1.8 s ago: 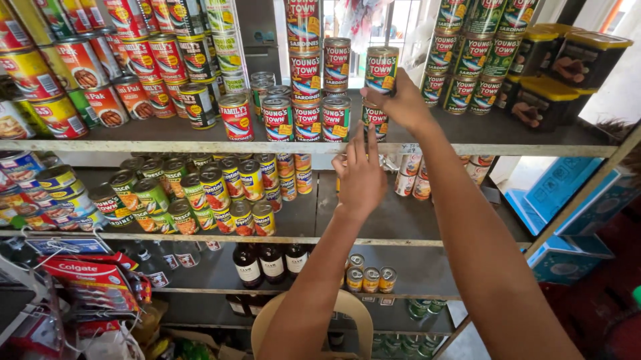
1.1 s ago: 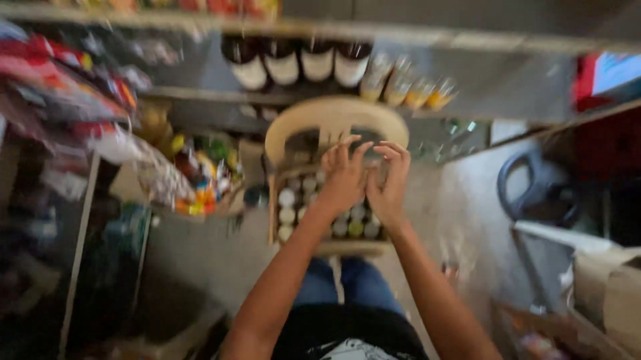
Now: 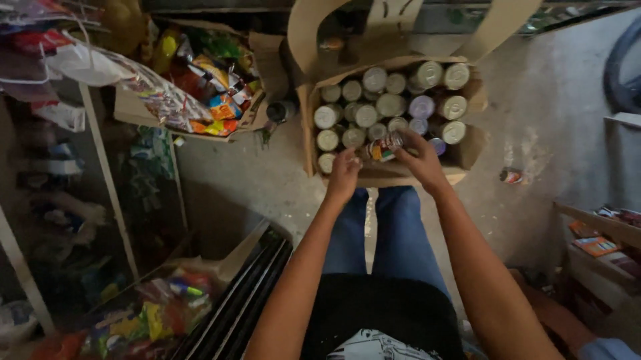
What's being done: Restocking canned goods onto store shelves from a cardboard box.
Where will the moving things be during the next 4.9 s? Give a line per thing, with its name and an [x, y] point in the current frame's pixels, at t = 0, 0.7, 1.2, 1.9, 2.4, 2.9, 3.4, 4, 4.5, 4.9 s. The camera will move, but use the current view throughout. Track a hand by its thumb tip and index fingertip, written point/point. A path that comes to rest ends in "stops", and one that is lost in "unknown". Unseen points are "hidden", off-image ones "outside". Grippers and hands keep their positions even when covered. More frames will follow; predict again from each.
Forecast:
red Young's Town sardine can: [385, 147] [522, 76] hidden hidden hidden hidden hidden hidden hidden hidden
black and yellow Family's can: hidden hidden hidden hidden hidden hidden [434, 161] [434, 182] [451, 135] outside
left hand: [359, 159]/[356, 148] [486, 99]/[481, 58] unknown
right hand: [395, 149]/[403, 130] [494, 91]/[485, 71] unknown

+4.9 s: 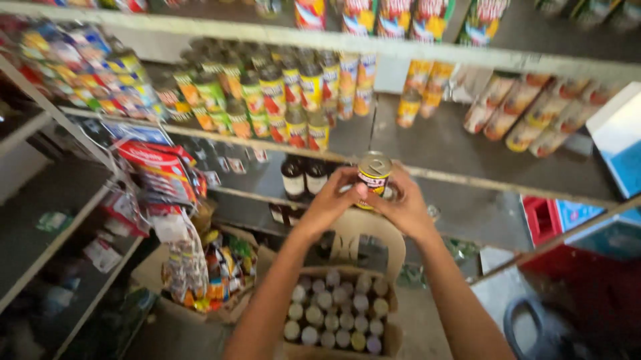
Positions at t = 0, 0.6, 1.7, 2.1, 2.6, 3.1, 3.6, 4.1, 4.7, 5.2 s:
black and yellow Family's can: [372, 181] outside outside outside stops
red Young's Town sardine can: hidden hidden hidden hidden hidden hidden [357, 313] [377, 315] [418, 214] outside
left hand: [360, 187]/[360, 171] [298, 2]/outside outside [314, 83]/[297, 59] [356, 288]/[354, 274] [342, 330]/[345, 313] [343, 327]/[342, 313] [354, 306]/[360, 308] [398, 223]/[403, 211] [394, 36]/outside
right hand: [361, 194]/[364, 171] outside outside [318, 68]/[328, 27] [375, 289]/[374, 265] [376, 329]/[376, 318] [350, 321]/[367, 300] [391, 314]/[390, 299] [415, 224]/[418, 203] outside

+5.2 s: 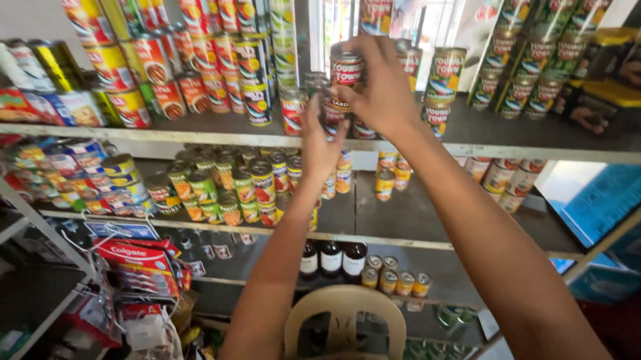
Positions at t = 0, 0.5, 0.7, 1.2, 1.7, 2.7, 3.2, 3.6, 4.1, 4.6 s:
red Young's Town sardine can: [347, 75] [331, 77] [329, 77] [324, 84] stops
green Young's Town sardine can: hidden hidden hidden hidden hidden outside outside [397, 294] [469, 23] [432, 24]
left hand: [344, 120]/[315, 93] [347, 118]/[318, 93] [348, 121]/[318, 96] [346, 140]/[313, 110] [332, 336]/[329, 314] outside outside [375, 305]/[391, 300] [434, 143]/[426, 105] [426, 161]/[422, 122]
right hand: [337, 90]/[351, 46] [324, 88]/[334, 53] [325, 93]/[329, 63] [325, 102]/[342, 56] [342, 328]/[340, 312] outside outside [393, 306]/[390, 290] [459, 20]/outside [418, 46]/[436, 19]

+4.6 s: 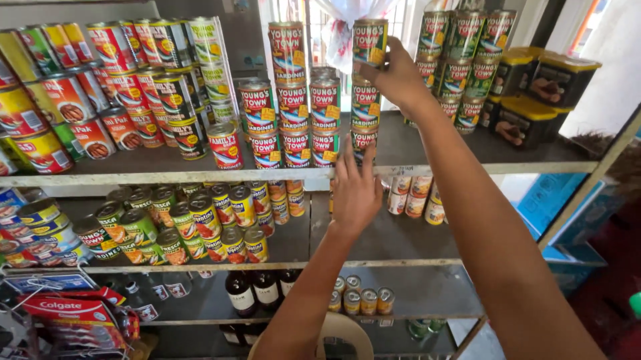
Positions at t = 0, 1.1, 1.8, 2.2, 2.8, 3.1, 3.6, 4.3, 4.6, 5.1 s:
green Young's Town sardine can: [366, 102] [480, 99] [502, 92] [489, 93] [490, 89] [487, 89] [503, 89] stops
green Young's Town sardine can: [364, 142] [469, 137] [490, 128] [478, 128] [479, 124] [476, 123] [489, 126] stops
green Young's Town sardine can: [369, 48] [487, 46] [509, 43] [497, 44] [500, 44] [500, 43] [518, 47] stops
stack of three green Young's Town cans: [426, 73] [426, 73] [426, 73] [426, 73] [426, 73] [426, 73] [426, 73] [426, 81] [434, 85] [444, 87]
left hand: [377, 178]/[368, 142] [456, 150]/[437, 129] [470, 140]/[450, 124] [460, 136]/[443, 120] [453, 137]/[442, 119] [459, 138]/[444, 119] [421, 131]/[406, 118] [420, 120]/[400, 107] [429, 125]/[409, 112] [444, 129]/[419, 114]
right hand: [357, 69]/[373, 44] [445, 141]/[460, 120] [466, 136]/[476, 120] [459, 135]/[474, 122] [466, 137]/[474, 125] [466, 136]/[476, 128] [459, 132]/[458, 114] [441, 146]/[437, 124] [451, 123]/[450, 115] [471, 124]/[468, 119]

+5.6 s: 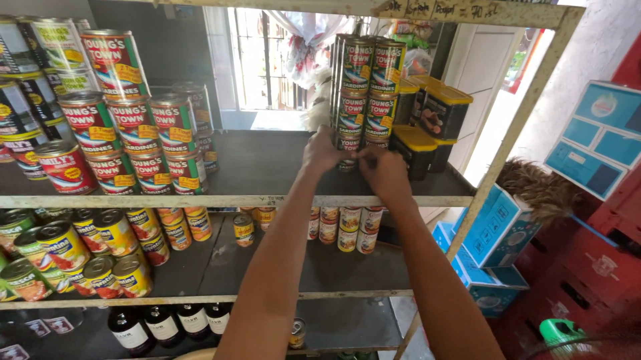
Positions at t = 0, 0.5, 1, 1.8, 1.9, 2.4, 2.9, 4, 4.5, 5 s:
red Young's Town sardine can: [175, 124] [175, 124] [175, 124] [175, 124] [175, 124] [175, 124] [175, 124] [271, 116] [303, 110] [312, 102]
red Young's Town sardine can: [90, 123] [90, 123] [66, 123] [81, 100] [90, 87] [184, 71] [180, 71] [269, 66] [303, 65] [313, 61]
red Young's Town sardine can: [187, 172] [187, 172] [187, 172] [187, 172] [187, 172] [187, 172] [187, 172] [272, 163] [302, 153] [311, 137]
left hand: [358, 157]/[330, 133] [298, 161]/[286, 146] [138, 142]/[90, 114] [140, 111]/[80, 83] [147, 103]/[87, 68] [202, 176]/[190, 148] [205, 191]/[200, 165] [268, 166]/[250, 123] [301, 152]/[290, 131] [314, 142]/[299, 122]
right hand: [361, 163]/[359, 155] [339, 147]/[341, 140] [182, 171]/[214, 138] [145, 124]/[158, 91] [128, 113]/[168, 74] [185, 71]/[215, 61] [174, 86]/[209, 75] [273, 157]/[286, 136] [304, 160]/[319, 161] [306, 170]/[299, 164]

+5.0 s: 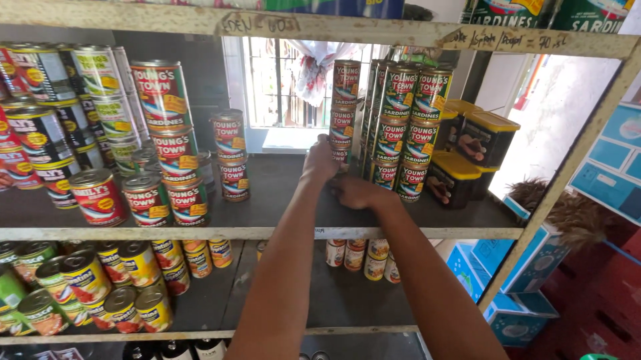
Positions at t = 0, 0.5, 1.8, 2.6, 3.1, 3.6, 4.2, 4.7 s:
stack of three red Young's Town cans: [175, 151] [175, 151] [148, 149] [226, 146] [287, 143] [307, 130] [315, 122] [319, 121]
left hand: [341, 162]/[326, 142] [348, 162]/[328, 140] [173, 137]/[114, 95] [253, 172]/[211, 119] [298, 188]/[286, 158] [313, 165]/[300, 144] [320, 153]/[306, 136] [323, 152]/[307, 133]
right hand: [334, 192]/[327, 186] [329, 191]/[325, 186] [183, 196]/[207, 169] [240, 200]/[254, 172] [284, 197]/[301, 172] [307, 192]/[315, 179] [330, 171]/[325, 158] [329, 175]/[332, 173]

